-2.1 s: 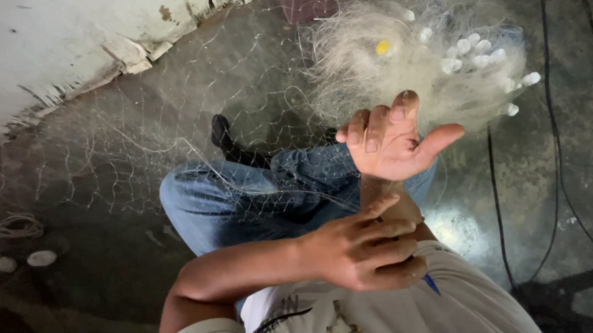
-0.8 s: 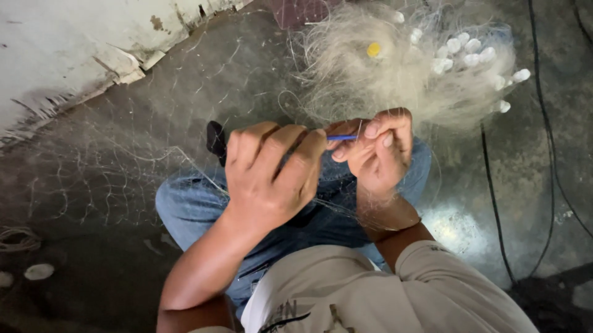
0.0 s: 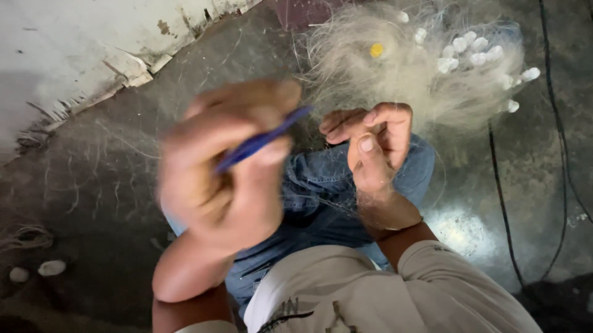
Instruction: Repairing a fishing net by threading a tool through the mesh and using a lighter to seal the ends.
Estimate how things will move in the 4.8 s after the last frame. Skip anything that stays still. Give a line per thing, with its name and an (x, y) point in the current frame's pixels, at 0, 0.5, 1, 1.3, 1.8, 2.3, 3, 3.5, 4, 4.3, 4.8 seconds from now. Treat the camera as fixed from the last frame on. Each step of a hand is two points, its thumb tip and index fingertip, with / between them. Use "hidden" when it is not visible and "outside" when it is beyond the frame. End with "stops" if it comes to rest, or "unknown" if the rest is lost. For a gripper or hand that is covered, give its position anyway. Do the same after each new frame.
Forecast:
blue netting needle: (262, 140) (335, 303) (304, 165) (319, 145) (337, 152) (355, 285) (346, 247) (354, 263) (328, 257) (320, 279) (314, 234)
clear nylon fishing net: (310, 190) (244, 185) (191, 174) (213, 178) (232, 184) (246, 179) (246, 174) (248, 159) (253, 154) (248, 154) (246, 161)
left hand: (266, 140)/(265, 133) (316, 302)/(334, 296) (311, 155)/(308, 157) (309, 146)/(318, 141) (350, 164)/(349, 155) (336, 290)/(348, 277) (345, 247)/(350, 241) (353, 266)/(358, 258) (330, 258)/(334, 249) (323, 279)/(337, 276) (318, 231)/(325, 224)
right hand: (366, 138)/(370, 126) (324, 154)/(358, 125) (388, 136)/(369, 136) (384, 144)/(362, 147) (363, 147)/(350, 140) (370, 149)/(348, 121) (398, 121)/(362, 79) (360, 55)/(361, 57) (428, 1)/(418, 11) (413, 35)/(400, 31) (380, 41)/(378, 42)

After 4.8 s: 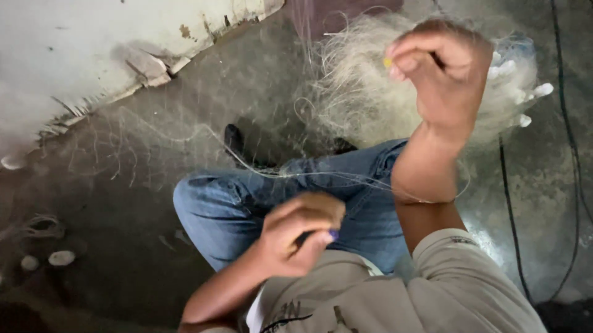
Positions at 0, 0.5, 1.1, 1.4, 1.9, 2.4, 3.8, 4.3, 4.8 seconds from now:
blue netting needle: (326, 234) (369, 212) (365, 202) (376, 216) (396, 215) (408, 251) (418, 267) (412, 257) (429, 273)
clear nylon fishing net: (261, 161) (257, 171) (261, 161) (259, 168) (257, 168) (254, 175) (257, 180) (265, 181) (274, 179)
left hand: (330, 231)/(337, 225) (378, 210)/(383, 204) (362, 205)/(368, 194) (374, 219)/(379, 207) (399, 215)/(399, 206) (409, 250)/(407, 239) (409, 263)/(413, 257) (405, 253)/(407, 247) (423, 267)/(421, 263)
right hand: (397, 50)/(394, 51) (373, 129)/(366, 113) (420, 113)/(426, 82) (505, 148)/(403, 95) (533, 140)/(438, 62) (461, 159)/(372, 91) (370, 168)/(401, 144) (386, 155)/(433, 128) (356, 164)/(396, 135)

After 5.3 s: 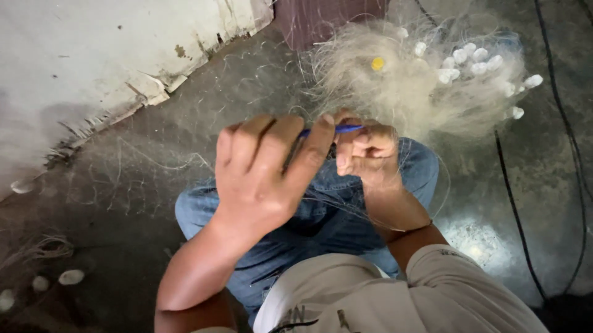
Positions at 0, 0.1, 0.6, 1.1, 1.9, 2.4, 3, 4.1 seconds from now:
blue netting needle: (329, 130) (333, 129) (330, 158) (373, 175) (323, 143) (340, 158) (405, 219) (397, 219)
clear nylon fishing net: (206, 174) (208, 173) (208, 179) (245, 187) (226, 185) (232, 184) (245, 186) (247, 187)
left hand: (329, 135)/(325, 124) (328, 132)/(326, 123) (324, 158)/(312, 157) (376, 183)/(376, 187) (319, 148)/(315, 143) (335, 159)/(333, 156) (411, 226)/(413, 224) (388, 214)/(394, 217)
right hand: (341, 168)/(350, 145) (335, 172)/(344, 141) (360, 174)/(362, 142) (356, 165)/(368, 152) (392, 163)/(370, 131) (398, 161)/(361, 142) (389, 155)/(367, 136) (441, 136)/(373, 127)

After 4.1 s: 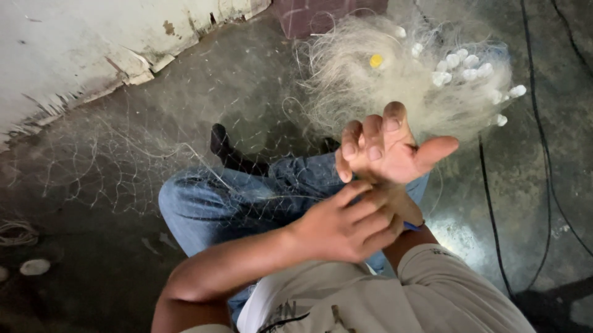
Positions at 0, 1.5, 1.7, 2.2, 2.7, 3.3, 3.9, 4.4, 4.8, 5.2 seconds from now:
blue netting needle: (400, 223) (342, 141) (371, 149) (410, 277) (335, 184) (364, 159) (370, 244) (313, 246) (344, 222) (343, 210)
clear nylon fishing net: (248, 183) (231, 178) (244, 180) (254, 181) (223, 180) (245, 179) (249, 182) (247, 177) (251, 177) (256, 172)
left hand: (390, 217)/(398, 221) (332, 148)/(339, 145) (357, 151)/(359, 146) (402, 274)/(405, 271) (329, 185)/(329, 186) (353, 173)/(359, 160) (376, 281)/(377, 277) (305, 237)/(310, 232) (342, 227)/(346, 214) (337, 216)/(343, 203)
right hand: (453, 143)/(390, 129) (376, 124)/(360, 145) (372, 128)/(354, 147) (381, 148)/(366, 145) (379, 130)/(361, 142) (358, 137)/(346, 155) (413, 131)/(350, 125) (478, 141)/(408, 161) (482, 163)/(420, 158) (467, 172)/(412, 143)

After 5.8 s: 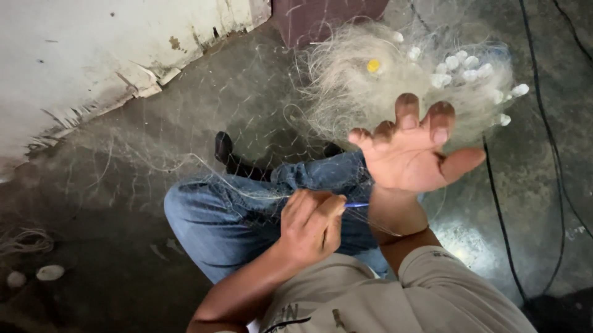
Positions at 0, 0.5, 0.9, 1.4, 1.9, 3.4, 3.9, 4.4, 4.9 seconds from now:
blue netting needle: (343, 205) (341, 218) (339, 213) (337, 214) (335, 214) (347, 141) (351, 147) (360, 167) (410, 241)
clear nylon fishing net: (252, 182) (253, 181) (255, 183) (257, 184) (258, 184) (222, 172) (220, 170) (226, 174) (255, 180)
left hand: (336, 208)/(342, 200) (341, 222)/(344, 211) (340, 217)/(342, 208) (338, 218)/(340, 209) (337, 217)/(338, 210) (335, 145)/(339, 137) (340, 139)/(340, 136) (349, 167)/(353, 159) (414, 263)/(426, 260)
right hand: (480, 152)/(436, 143) (445, 167)/(421, 159) (445, 150)/(425, 146) (433, 161)/(425, 156) (431, 161)/(430, 145) (373, 190)/(393, 156) (369, 189)/(388, 160) (365, 195)/(379, 166) (367, 167)/(383, 138)

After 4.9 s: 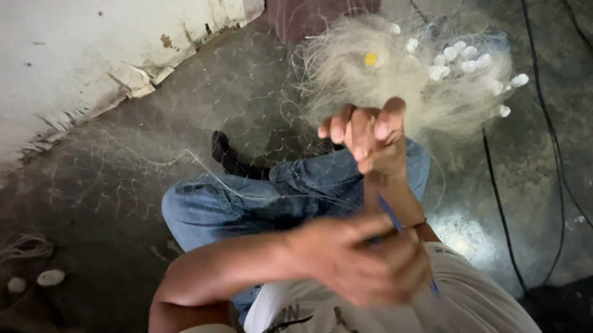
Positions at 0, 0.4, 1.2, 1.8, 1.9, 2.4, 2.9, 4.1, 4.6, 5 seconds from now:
blue netting needle: (408, 242) (346, 214) (322, 133) (379, 219) (388, 270) (371, 277) (388, 279) (314, 142) (332, 148) (344, 147)
clear nylon fishing net: (248, 183) (249, 181) (212, 175) (243, 179) (246, 180) (246, 182) (248, 182) (198, 165) (226, 181) (222, 182)
left hand: (412, 264)/(423, 262) (350, 273)/(365, 259) (309, 134)/(318, 133) (373, 214)/(378, 212) (375, 263)/(386, 262) (368, 280)/(378, 270) (384, 276)/(396, 271) (305, 143)/(315, 136) (315, 152)/(327, 146) (344, 132)/(341, 131)
right hand: (363, 167)/(379, 138) (407, 117)/(370, 91) (401, 197)/(365, 135) (382, 162)/(362, 138) (373, 153)/(367, 130) (419, 146)/(384, 131) (429, 136)/(379, 127) (380, 127)/(361, 132) (371, 145)/(355, 143) (345, 147)/(340, 138)

